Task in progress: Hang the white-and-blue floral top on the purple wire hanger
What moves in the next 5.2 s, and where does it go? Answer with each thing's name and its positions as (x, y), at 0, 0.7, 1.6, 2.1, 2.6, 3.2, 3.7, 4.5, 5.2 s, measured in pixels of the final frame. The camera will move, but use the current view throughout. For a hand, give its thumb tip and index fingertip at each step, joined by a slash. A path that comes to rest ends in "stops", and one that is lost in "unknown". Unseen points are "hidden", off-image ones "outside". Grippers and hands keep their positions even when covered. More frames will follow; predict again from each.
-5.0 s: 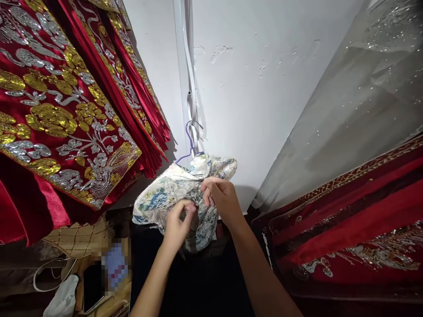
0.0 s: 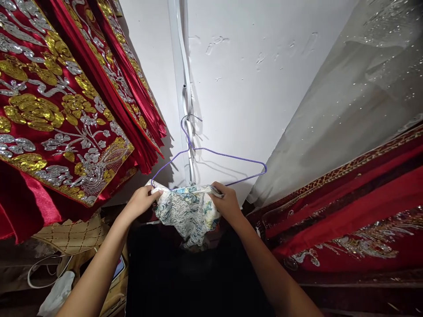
white-and-blue floral top: (188, 213) (202, 205) (204, 205) (209, 203) (212, 200) (208, 194) (181, 209) (188, 240) (200, 197)
purple wire hanger: (198, 162) (200, 159) (190, 160) (191, 157) (188, 155) (191, 148) (159, 177) (170, 203) (192, 162)
left hand: (162, 191)/(154, 198) (161, 174)/(167, 169) (160, 163)/(165, 158) (162, 159)/(165, 160) (162, 164)/(162, 158) (156, 157)/(158, 151) (159, 174)/(161, 172) (155, 216)/(157, 218) (187, 207)/(189, 187)
right hand: (211, 194)/(214, 197) (237, 173)/(261, 150) (243, 183)/(240, 182) (241, 169)/(244, 173) (240, 169)/(229, 169) (268, 147)/(255, 150) (189, 260)/(188, 240) (234, 204)/(238, 216) (239, 173)/(236, 182)

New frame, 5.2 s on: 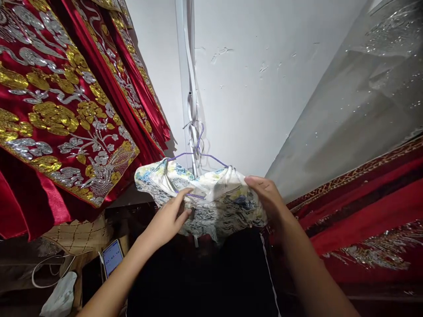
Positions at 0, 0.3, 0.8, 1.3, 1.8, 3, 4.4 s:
white-and-blue floral top: (204, 201) (201, 202) (194, 196) (190, 195) (192, 195) (200, 190) (210, 207)
left hand: (191, 210)/(193, 190) (185, 196)/(180, 183) (187, 211)/(181, 200) (193, 221)/(194, 215) (189, 217)/(180, 208) (206, 206)/(203, 198) (181, 213)/(183, 217)
right hand: (243, 177)/(240, 186) (243, 181)/(239, 191) (226, 206)/(220, 211) (203, 210)/(199, 223) (204, 218)/(207, 231) (214, 177)/(209, 184) (212, 225)/(213, 237)

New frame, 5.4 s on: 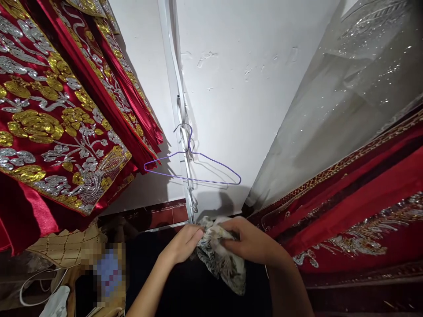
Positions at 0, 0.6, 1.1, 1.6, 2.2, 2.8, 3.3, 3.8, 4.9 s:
white-and-blue floral top: (219, 254) (189, 240) (187, 234) (191, 218) (181, 226) (201, 213) (211, 211) (203, 204) (161, 265)
purple wire hanger: (191, 164) (191, 164) (191, 164) (191, 164) (193, 172) (194, 166) (192, 164) (192, 161) (148, 238)
left hand: (206, 229)/(206, 245) (170, 258)/(159, 272) (165, 253)/(159, 265) (146, 201)/(150, 194) (146, 181)/(152, 169) (144, 181)/(153, 175) (159, 170)/(166, 170) (150, 178)/(152, 179) (154, 249)/(154, 256)
right hand: (225, 244)/(222, 249) (206, 198)/(200, 194) (203, 189)/(199, 187) (216, 195)/(223, 197) (202, 206)/(201, 207) (239, 184)/(240, 174) unknown

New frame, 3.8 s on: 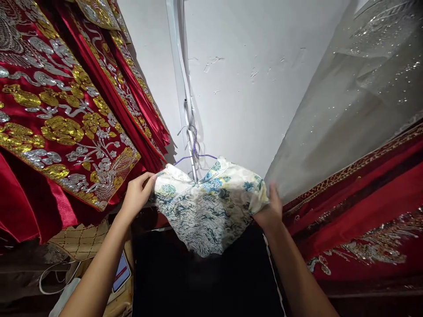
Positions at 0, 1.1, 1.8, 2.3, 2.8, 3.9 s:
white-and-blue floral top: (208, 204) (168, 260) (196, 200) (201, 203) (207, 201) (203, 199)
purple wire hanger: (197, 162) (158, 232) (180, 162) (191, 165) stops
left hand: (157, 177)/(159, 179) (162, 244)/(162, 251) (166, 198)/(166, 179) (185, 208)/(188, 195) (201, 226)/(200, 236) (197, 186)/(179, 182)
right hand: (265, 178)/(245, 180) (223, 214)/(220, 188) (243, 152)/(235, 157) (258, 172)/(252, 178) (250, 213)/(250, 213) (204, 222)/(208, 227)

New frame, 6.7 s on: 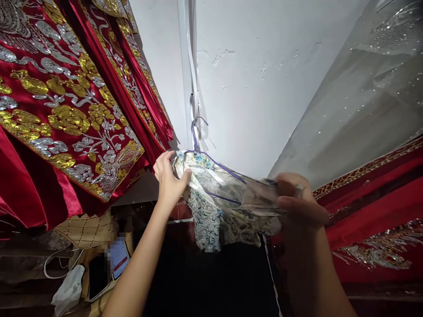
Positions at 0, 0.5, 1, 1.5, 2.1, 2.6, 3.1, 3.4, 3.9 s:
white-and-blue floral top: (221, 203) (223, 209) (200, 236) (212, 245) (213, 261) (205, 224) (199, 215) (200, 214) (195, 211)
left hand: (188, 172)/(177, 156) (175, 175)/(174, 179) (189, 212)/(191, 208) (216, 229)/(216, 230) (205, 231)/(215, 219) (195, 239)/(188, 246) (164, 212)/(162, 221) (160, 194)/(158, 201) (157, 190)/(156, 194)
right hand: (280, 196)/(296, 201) (285, 216)/(288, 218) (223, 211)/(218, 220) (213, 210)/(208, 222) (207, 253)/(200, 239) (214, 181)/(211, 171) (223, 185)/(231, 193) (222, 186)/(233, 195) (222, 189)/(234, 196)

